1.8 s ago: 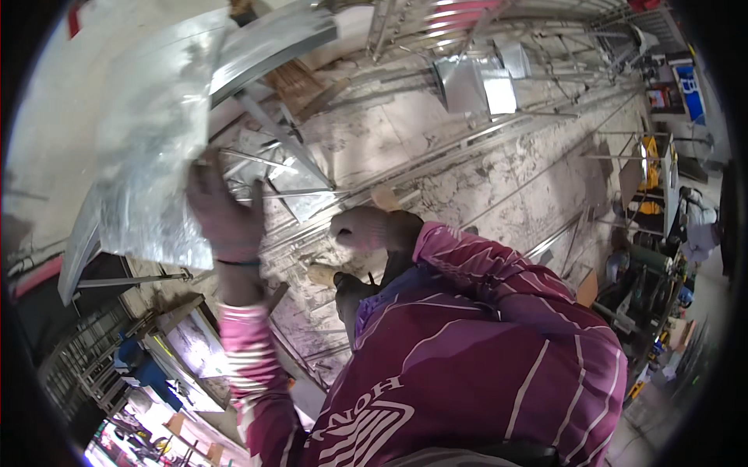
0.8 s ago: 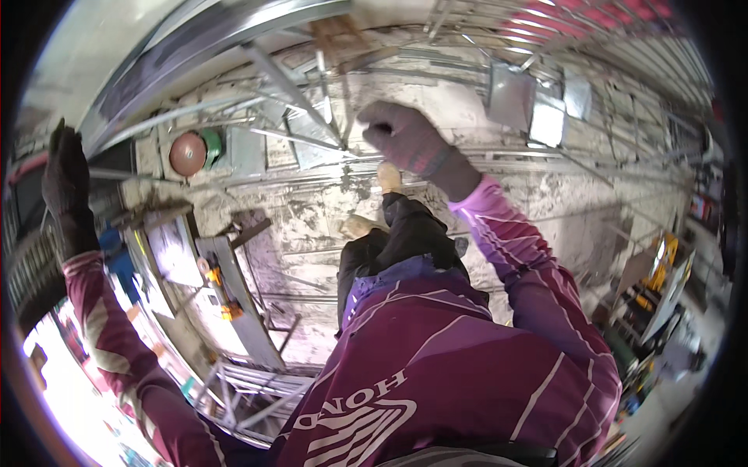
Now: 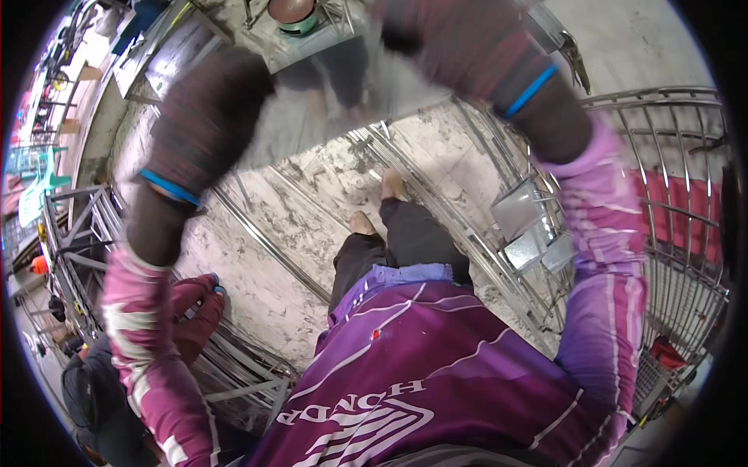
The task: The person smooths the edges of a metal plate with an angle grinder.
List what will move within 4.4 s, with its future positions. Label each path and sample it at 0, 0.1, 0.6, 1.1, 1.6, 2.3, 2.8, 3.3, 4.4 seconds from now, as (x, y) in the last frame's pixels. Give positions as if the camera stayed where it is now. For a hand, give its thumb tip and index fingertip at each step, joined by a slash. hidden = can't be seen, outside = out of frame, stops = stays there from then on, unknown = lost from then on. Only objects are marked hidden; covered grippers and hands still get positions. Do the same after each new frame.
galvanized metal sheet: (333, 99) (326, 146) (350, 215) (326, 185) (387, 216) (482, 200) (477, 179) (471, 172) (463, 176)
left hand: (266, 92)/(263, 82) (287, 161)/(282, 159) (337, 233)/(331, 232) (323, 207)/(321, 205) (369, 247)/(369, 244) (435, 212)/(440, 204) (444, 186)/(448, 181) (437, 177)/(446, 174) (470, 135)/(476, 128)
right hand: (406, 66)/(396, 55) (376, 119)/(372, 114) (378, 203)/(376, 202) (358, 178)/(353, 178) (411, 229)/(409, 228) (486, 233)/(484, 229) (469, 217)/(468, 213) (451, 205)/(450, 202) (436, 220)/(439, 218)

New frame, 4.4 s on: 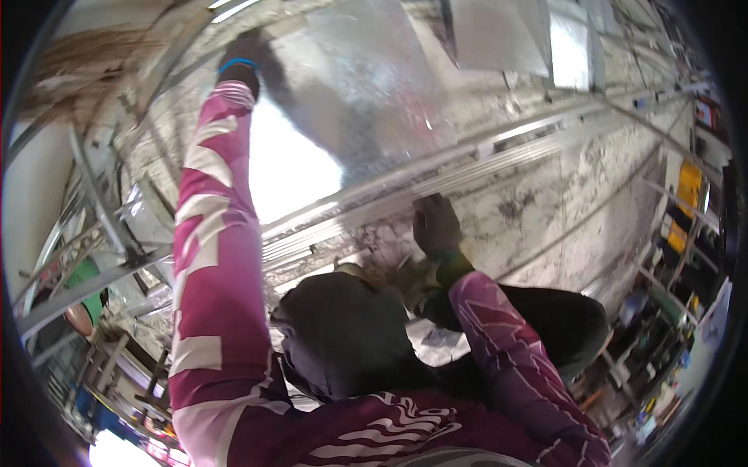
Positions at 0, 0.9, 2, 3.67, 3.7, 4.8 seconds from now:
galvanized metal sheet: (345, 105) (314, 107) (305, 106) stops
long steel ruler: (231, 55) (231, 55) (250, 77) hidden hidden (305, 190)
left hand: (267, 48)/(259, 28) (255, 178)/(239, 182) (234, 84)/(227, 60) (229, 21)/outside (273, 28)/outside (234, 215)/(210, 200)
right hand: (419, 210)/(418, 199) (435, 109)/(449, 109) (431, 125)/(449, 107) (423, 139)/(437, 107) (423, 138)/(436, 107) (418, 140)/(430, 112)

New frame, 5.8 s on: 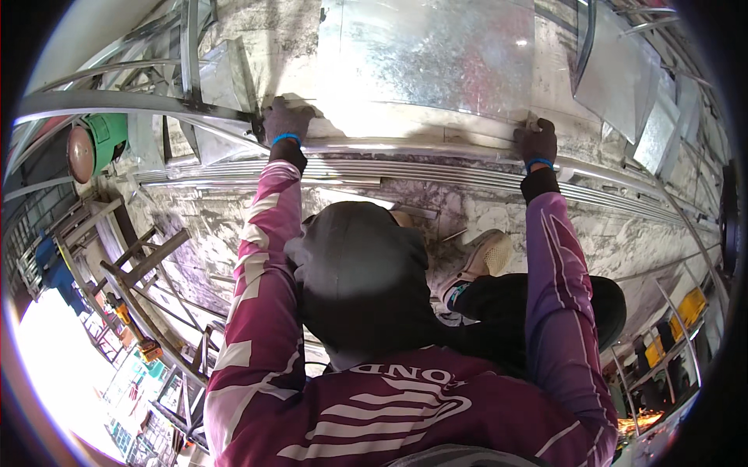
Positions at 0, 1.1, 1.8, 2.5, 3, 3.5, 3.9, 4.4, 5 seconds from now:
galvanized metal sheet: (423, 61) (423, 61) (423, 61) (423, 61) (421, 47) (419, 46) (467, 68) (435, 31) (438, 55)
long steel ruler: (403, 120) (406, 112) (422, 113) (424, 97) (382, 59) (376, 40) (464, 60) (437, 60) (443, 74)
left hand: (310, 112)/(280, 99) (308, 106)/(273, 90) (367, 132)/(360, 107) (368, 105)/(375, 83) (335, 146)/(325, 151) (336, 118)/(338, 120) (421, 95)/(417, 84) (398, 71)/(397, 64) (400, 88)/(406, 64)
right hand: (518, 131)/(538, 123) (518, 131)/(541, 122) (515, 130)/(533, 126) (525, 122)/(536, 124) (493, 111)/(494, 116) (475, 92)/(472, 98) (498, 143)/(489, 142) (412, 121)/(413, 130) (484, 100)/(488, 108)

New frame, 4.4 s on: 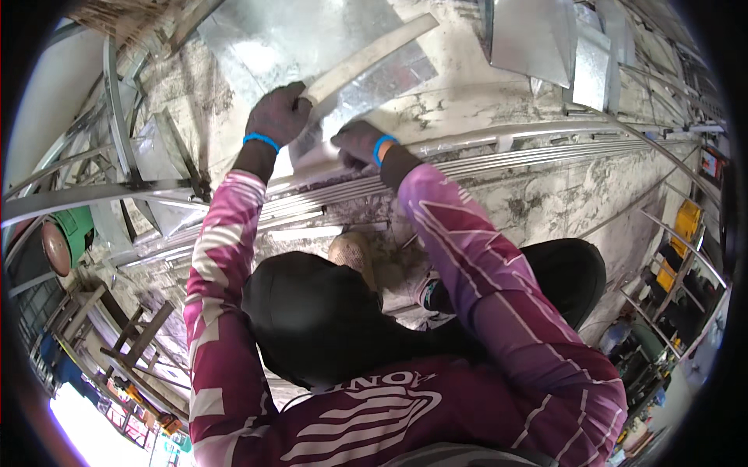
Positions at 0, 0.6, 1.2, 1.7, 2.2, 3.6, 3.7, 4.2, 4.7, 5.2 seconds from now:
galvanized metal sheet: (316, 53) (306, 80) stops
long steel ruler: (339, 77) (352, 88) (329, 98) (328, 98) (339, 92) (330, 97) stops
left hand: (304, 101)/(303, 94) (315, 115)/(315, 90) (271, 144)/(263, 119) (249, 144)/(242, 133) (259, 144)/(259, 129) (260, 157)/(260, 137) stops
right hand: (337, 143)/(340, 151) (401, 99)/(406, 105) (428, 68)/(437, 48) (419, 58)/(416, 25) (432, 73)/(438, 59) (432, 61)/(411, 39) (431, 61)/(412, 41) stops

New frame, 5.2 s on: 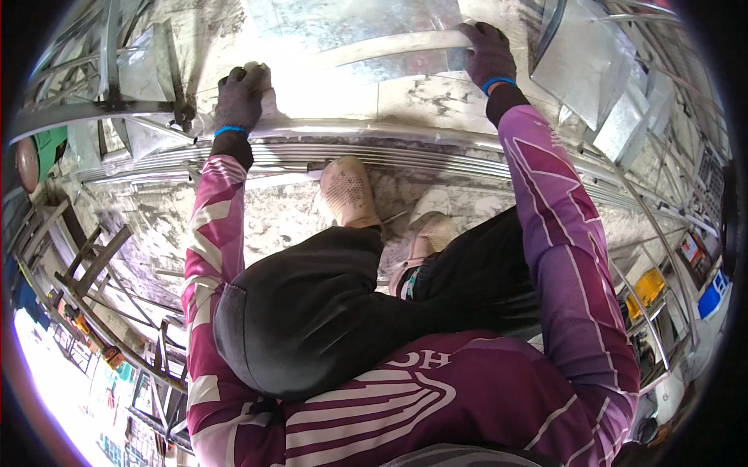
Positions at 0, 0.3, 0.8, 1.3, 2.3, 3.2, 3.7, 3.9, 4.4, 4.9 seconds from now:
left hand: (255, 90)/(264, 68) (256, 91)/(263, 68) (257, 93)/(263, 70) (254, 92)/(262, 69) (256, 93)/(263, 69) (256, 92)/(262, 68) (352, 87)/(347, 59) (354, 94)/(349, 61) (352, 95)/(349, 64) (358, 64)/(344, 56)
right hand: (471, 49)/(462, 27) (471, 49)/(461, 26) (470, 50)/(460, 26) (470, 44)/(461, 24) (466, 42)/(459, 25) (467, 43)/(461, 26) (466, 44)/(463, 24) (463, 54)/(469, 49) (391, 66)/(392, 74) (383, 75)/(386, 78)

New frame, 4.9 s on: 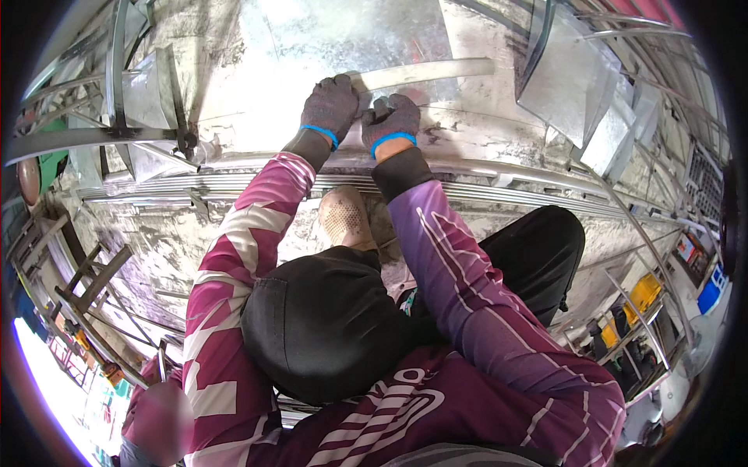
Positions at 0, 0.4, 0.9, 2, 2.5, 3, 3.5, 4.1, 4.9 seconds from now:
long steel ruler: (362, 81) (365, 79) (364, 73) (358, 74) (371, 80) (375, 102) (380, 104) (379, 95) (362, 87)
left hand: (352, 96)/(340, 88) (359, 93)/(343, 86) (360, 90)/(343, 83) (357, 89)/(345, 76) (370, 104)/(360, 86) (368, 122)/(359, 119) (370, 129)/(367, 120) (368, 129)/(363, 117) (350, 118)/(348, 96)
right hand: (377, 105)/(379, 108) (379, 94)/(381, 91) (388, 94)/(383, 92) (386, 71)/(384, 90) (400, 75)/(393, 97) (399, 95)/(402, 121) (404, 98)/(409, 124) (405, 96)/(411, 118) (411, 72)/(414, 86)

